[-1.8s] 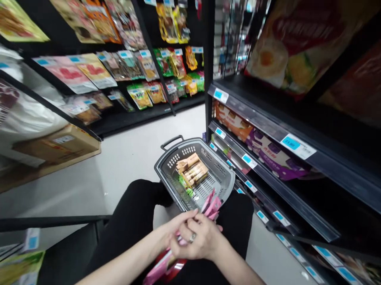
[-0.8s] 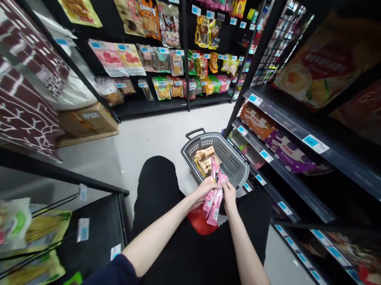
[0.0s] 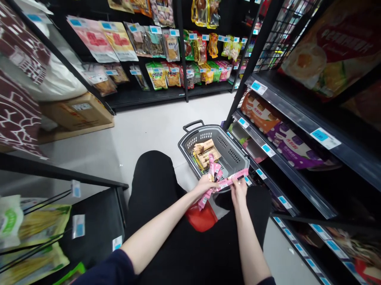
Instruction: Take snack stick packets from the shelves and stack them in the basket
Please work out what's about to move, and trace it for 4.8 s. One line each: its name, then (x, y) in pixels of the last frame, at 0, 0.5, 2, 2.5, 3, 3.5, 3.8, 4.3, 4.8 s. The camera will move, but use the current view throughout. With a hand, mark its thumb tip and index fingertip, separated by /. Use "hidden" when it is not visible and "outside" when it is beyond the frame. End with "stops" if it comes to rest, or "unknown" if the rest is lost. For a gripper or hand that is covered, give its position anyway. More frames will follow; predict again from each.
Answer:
pink snack stick packet: (231, 180) (234, 180) (236, 175) (236, 183) (234, 184) (236, 178) (236, 174) (241, 183) (238, 176)
left hand: (222, 186)/(219, 183) (220, 189)/(217, 183) (223, 186)/(220, 179) (222, 189)/(219, 183) (221, 188)/(218, 182) (222, 184)/(217, 181) (223, 182)/(218, 179) (224, 186)/(222, 181) (229, 191)/(226, 185)
right hand: (231, 177)/(235, 175) (242, 173)/(243, 173) (223, 181)/(225, 177) (247, 173)/(246, 175) (253, 173)/(250, 175) (243, 174)/(239, 172) (224, 179)/(225, 176) (255, 175)/(252, 176) (234, 177)/(234, 174)

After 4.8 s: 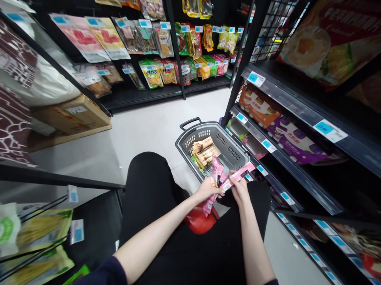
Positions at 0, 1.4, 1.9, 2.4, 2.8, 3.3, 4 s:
bunch of pink snack stick packets: (214, 185) (200, 169) (172, 164) (178, 159) (194, 169) (202, 180) (205, 178)
pink snack stick packet: (237, 176) (229, 178) (220, 168) hidden hidden hidden hidden
left hand: (227, 192)/(224, 185) (213, 172)/(209, 172) (172, 150)/(177, 150) (184, 153)/(183, 153) (201, 162)/(202, 160) (212, 186)/(213, 177) (209, 188)/(210, 181)
right hand: (232, 176)/(232, 173) (247, 178)/(244, 177) (225, 174)/(225, 172) (208, 165)/(208, 166) (219, 160)/(218, 160) (234, 165)/(232, 166) (242, 166)/(242, 166)

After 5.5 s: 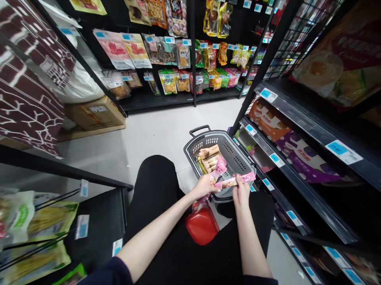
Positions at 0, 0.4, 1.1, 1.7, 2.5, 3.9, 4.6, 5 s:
left hand: (220, 192)/(220, 179) (225, 195)/(223, 184) (226, 198)/(224, 186) (224, 191)/(224, 184) (222, 183)/(221, 181) (221, 191)/(219, 179) (221, 191)/(219, 179) (220, 184)/(217, 176)
right hand: (239, 175)/(239, 175) (246, 173)/(244, 176) (256, 173)/(250, 171) (241, 180)/(239, 173) (258, 178)/(258, 177) (244, 176)/(244, 176) (257, 176)/(251, 177) (258, 178)/(252, 177)

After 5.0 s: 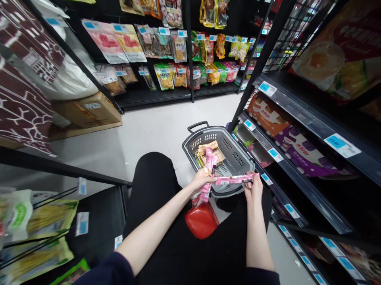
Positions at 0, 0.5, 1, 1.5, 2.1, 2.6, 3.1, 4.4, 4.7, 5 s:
bunch of pink snack stick packets: (208, 176) (204, 180) (203, 169) (203, 170) (203, 169) (200, 172) (202, 173) (201, 174) (201, 174) (199, 170)
pink snack stick packet: (233, 180) (230, 178) (230, 172) (232, 172) (229, 177) stops
left hand: (218, 179)/(215, 172) (214, 173)/(215, 173) (215, 173)/(213, 168) (214, 170)/(212, 168) (214, 175)/(211, 169) (211, 172)/(209, 169) (214, 173)/(211, 171) (213, 172)/(211, 174) (211, 170)/(210, 171) (210, 168)/(209, 168)
right hand: (256, 173)/(250, 172) (254, 183)/(250, 186) (246, 174)/(247, 174) (248, 175)/(250, 174) (247, 176)/(249, 171) (248, 178)/(244, 173) (246, 176)/(245, 177) unknown

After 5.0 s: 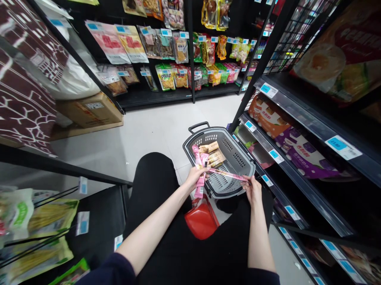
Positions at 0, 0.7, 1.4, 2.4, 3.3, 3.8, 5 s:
bunch of pink snack stick packets: (200, 171) (186, 163) (199, 164) hidden (204, 194) (206, 186) (202, 189)
pink snack stick packet: hidden hidden hidden (224, 178) (236, 179) (236, 176) (231, 175)
left hand: (210, 169)/(209, 168) (190, 155)/(191, 159) (204, 162)/(202, 157) unknown
right hand: (250, 176)/(244, 177) (233, 180)/(235, 177) (220, 175)/(220, 176) (220, 176)/(221, 175) (257, 171)/(244, 172) (258, 175)/(245, 170) (250, 173)/(248, 172)

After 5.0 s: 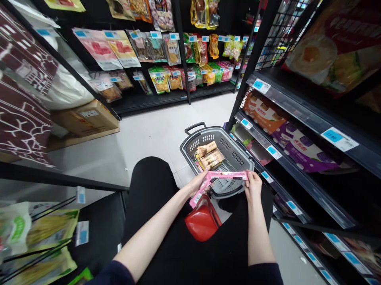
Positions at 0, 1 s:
bunch of pink snack stick packets: (201, 191) (202, 176)
left hand: (209, 168)/(218, 175) (209, 169)/(201, 157)
right hand: (248, 172)/(246, 171) (236, 176)/(236, 173)

